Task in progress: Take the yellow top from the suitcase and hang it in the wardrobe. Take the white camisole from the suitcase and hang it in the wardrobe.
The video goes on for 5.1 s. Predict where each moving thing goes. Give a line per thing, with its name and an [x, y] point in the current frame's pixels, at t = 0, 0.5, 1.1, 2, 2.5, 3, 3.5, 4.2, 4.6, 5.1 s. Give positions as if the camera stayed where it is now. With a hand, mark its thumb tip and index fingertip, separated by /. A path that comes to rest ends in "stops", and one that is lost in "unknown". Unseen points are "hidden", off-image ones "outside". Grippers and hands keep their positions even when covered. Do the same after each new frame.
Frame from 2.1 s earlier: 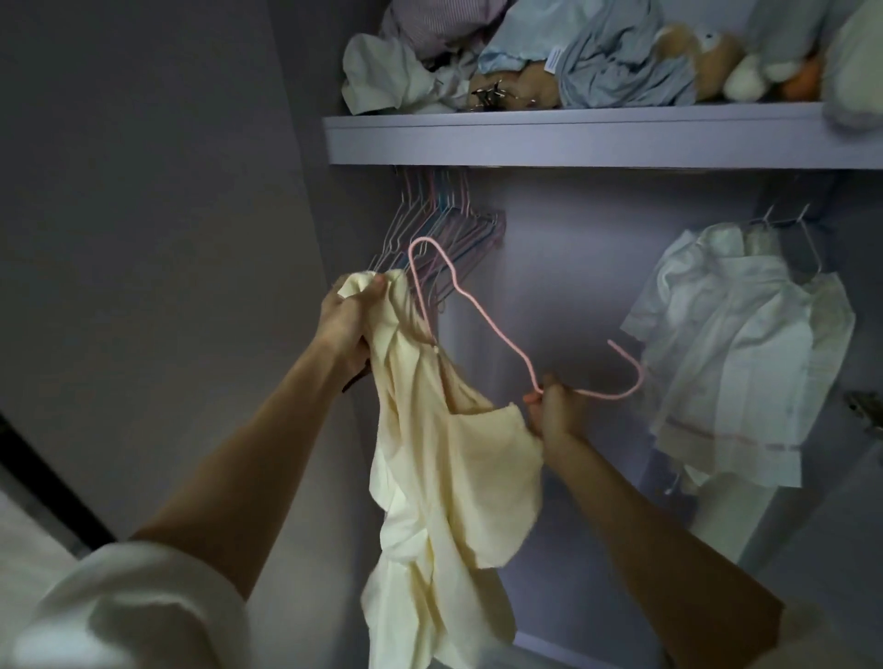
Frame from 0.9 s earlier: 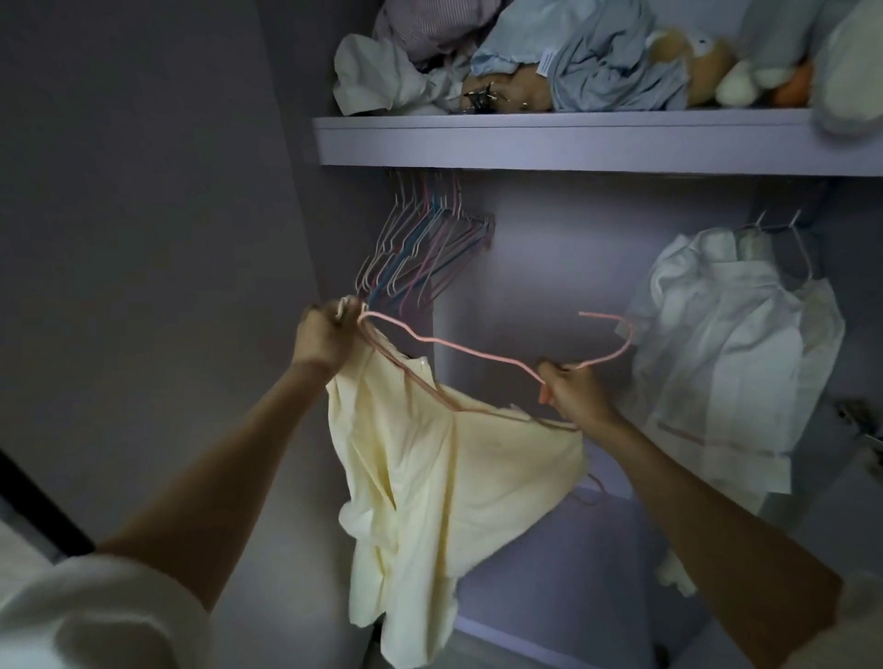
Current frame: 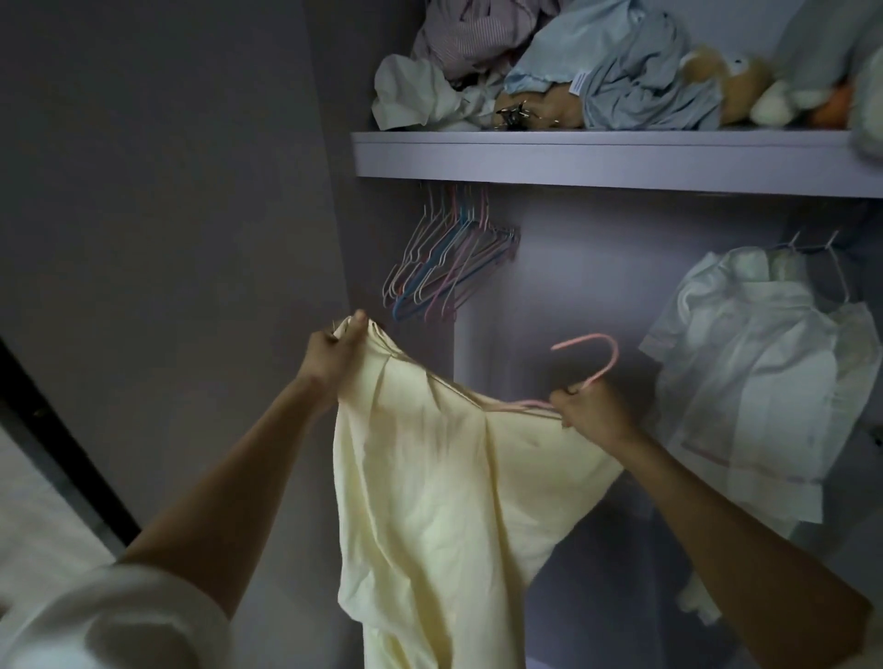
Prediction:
pale yellow top: [448, 503] [449, 512] [498, 532] [603, 494] [663, 379] [678, 390] [686, 371] stops
pale pink hanger: [524, 421] [518, 416] [523, 386] [637, 315] [735, 249] [766, 273] [763, 281] stops
left hand: [363, 310]/[372, 338] [421, 327]/[430, 341] [429, 367]/[421, 381] [571, 291]/[573, 247] [654, 223]/[665, 156] [647, 232]/[662, 159] [541, 344]/[544, 299] outside outside outside
right hand: [559, 392]/[565, 420] [541, 385]/[540, 414] [568, 343]/[562, 370] [724, 357]/[732, 376] [786, 295]/[790, 302] [772, 321]/[783, 327] [635, 389]/[629, 375] outside outside outside

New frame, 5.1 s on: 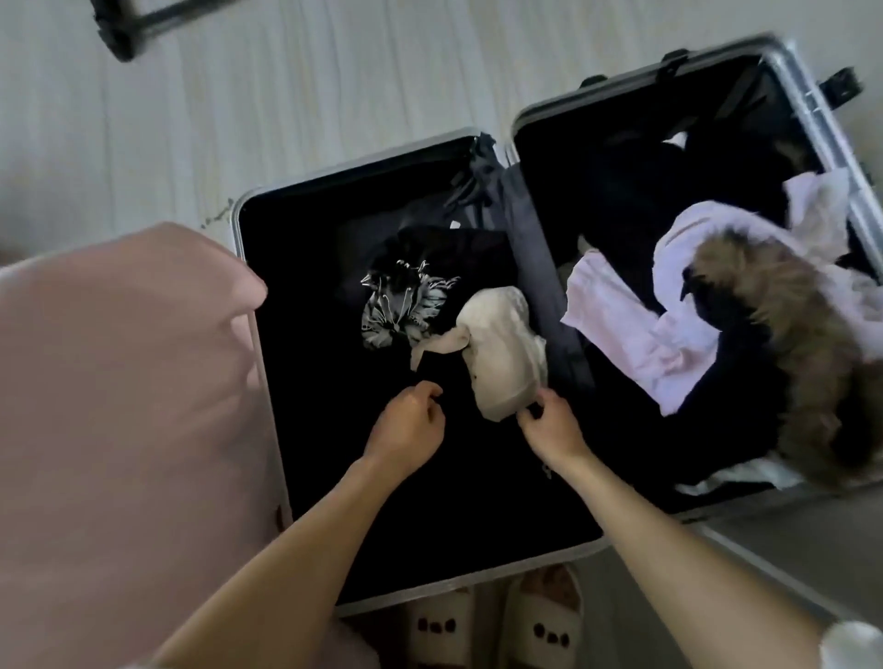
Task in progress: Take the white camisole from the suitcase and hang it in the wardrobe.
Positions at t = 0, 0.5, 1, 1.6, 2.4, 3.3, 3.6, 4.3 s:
white camisole: [499, 352] [486, 377] outside hidden hidden hidden hidden hidden
left hand: [436, 398]/[438, 384] [433, 403]/[431, 389] outside/[668, 313] unknown
right hand: [516, 409]/[523, 396] [483, 406]/[500, 385] unknown

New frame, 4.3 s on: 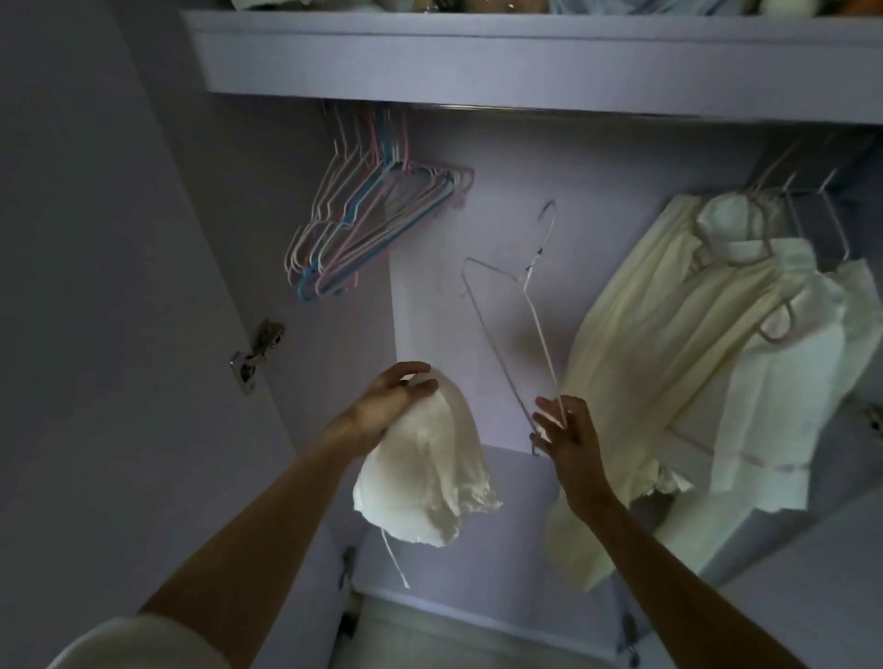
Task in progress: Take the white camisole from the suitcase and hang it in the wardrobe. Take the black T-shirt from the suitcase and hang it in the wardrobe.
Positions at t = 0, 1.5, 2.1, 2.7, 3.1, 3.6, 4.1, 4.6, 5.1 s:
white camisole: [425, 466] [454, 486] [626, 353] [646, 303] [656, 302] [659, 293] stops
white wire hanger: [517, 324] [484, 393] [732, 290] [760, 245] [785, 244] hidden hidden hidden hidden
left hand: [434, 383]/[434, 366] [487, 440]/[465, 430] [561, 275]/[567, 216] [655, 161]/[701, 36] [635, 192]/[676, 86] [378, 516]/[370, 462] outside outside outside
right hand: [550, 420]/[539, 416] [590, 462]/[572, 465] [743, 351]/[728, 359] [739, 290]/[733, 288] [749, 321]/[774, 297] [451, 494]/[439, 489] outside outside outside

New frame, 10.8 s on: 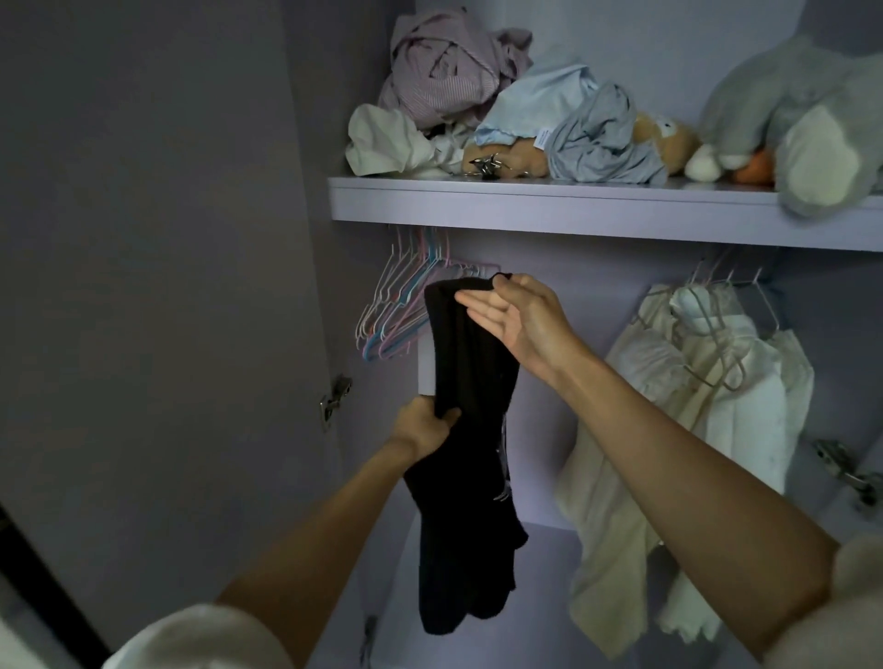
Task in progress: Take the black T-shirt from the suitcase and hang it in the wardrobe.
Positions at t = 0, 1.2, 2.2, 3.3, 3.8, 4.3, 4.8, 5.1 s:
black butterfly T-shirt: [466, 455] [370, 423] [400, 521] [437, 517] [439, 552] [433, 541] [438, 526] [428, 551]
bright pink hanger: hidden [438, 290] [499, 384] [526, 307] [522, 281] [515, 313] [519, 323] [519, 286]
left hand: [458, 412]/[448, 404] [354, 360]/[348, 363] [384, 411]/[383, 406] [443, 413]/[451, 403] [438, 412]/[426, 398] [430, 401]/[429, 387] [417, 402]/[423, 373] [414, 412]/[416, 381]
right hand: [490, 283]/[499, 293] [400, 309]/[398, 309] [494, 419]/[500, 400] [605, 313]/[571, 323] [612, 279]/[582, 296] [585, 319]/[563, 331] [591, 322]/[568, 335] [607, 282]/[579, 297]

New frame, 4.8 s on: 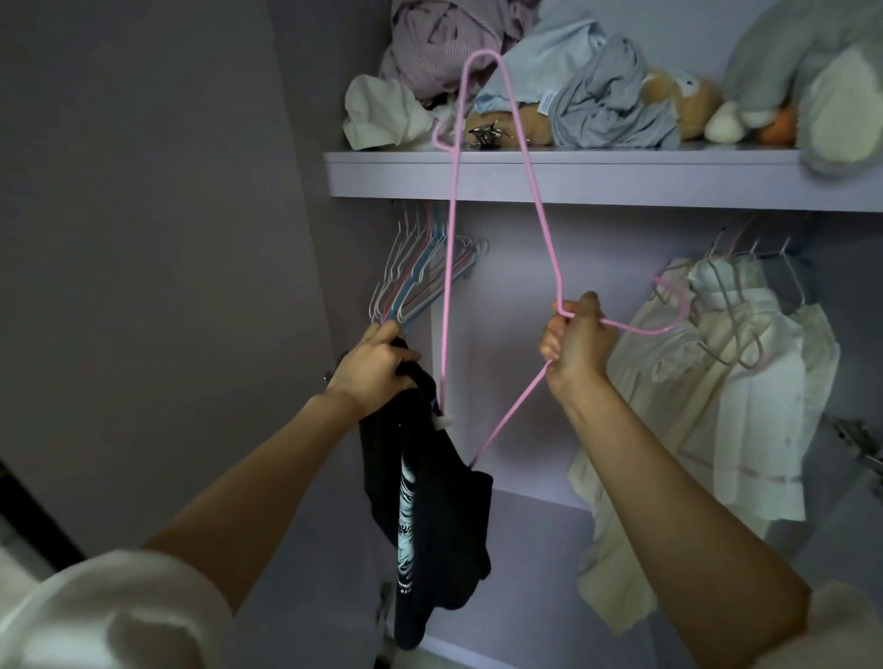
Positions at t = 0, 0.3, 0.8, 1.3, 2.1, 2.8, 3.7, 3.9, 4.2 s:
black butterfly T-shirt: [428, 497] [418, 520] [414, 509] [424, 505] [447, 503] [429, 509] [485, 500] [493, 514] [511, 535]
bright pink hanger: [508, 297] [504, 257] [471, 328] [492, 305] [516, 316] [470, 381] [521, 412] [536, 425] [520, 438]
left hand: [408, 377]/[416, 349] [406, 386]/[410, 357] [401, 361]/[398, 332] [376, 366]/[372, 335] [384, 375]/[383, 381] [423, 346]/[415, 332] [354, 366]/[354, 368] [358, 357]/[351, 365] [410, 366]/[407, 368]
right hand: [584, 295]/[557, 308] [597, 252]/[564, 268] [541, 316]/[516, 334] [568, 294]/[548, 317] [593, 282]/[574, 310] [532, 377]/[516, 399] [567, 367]/[554, 408] [556, 378]/[555, 417] [517, 382]/[532, 421]

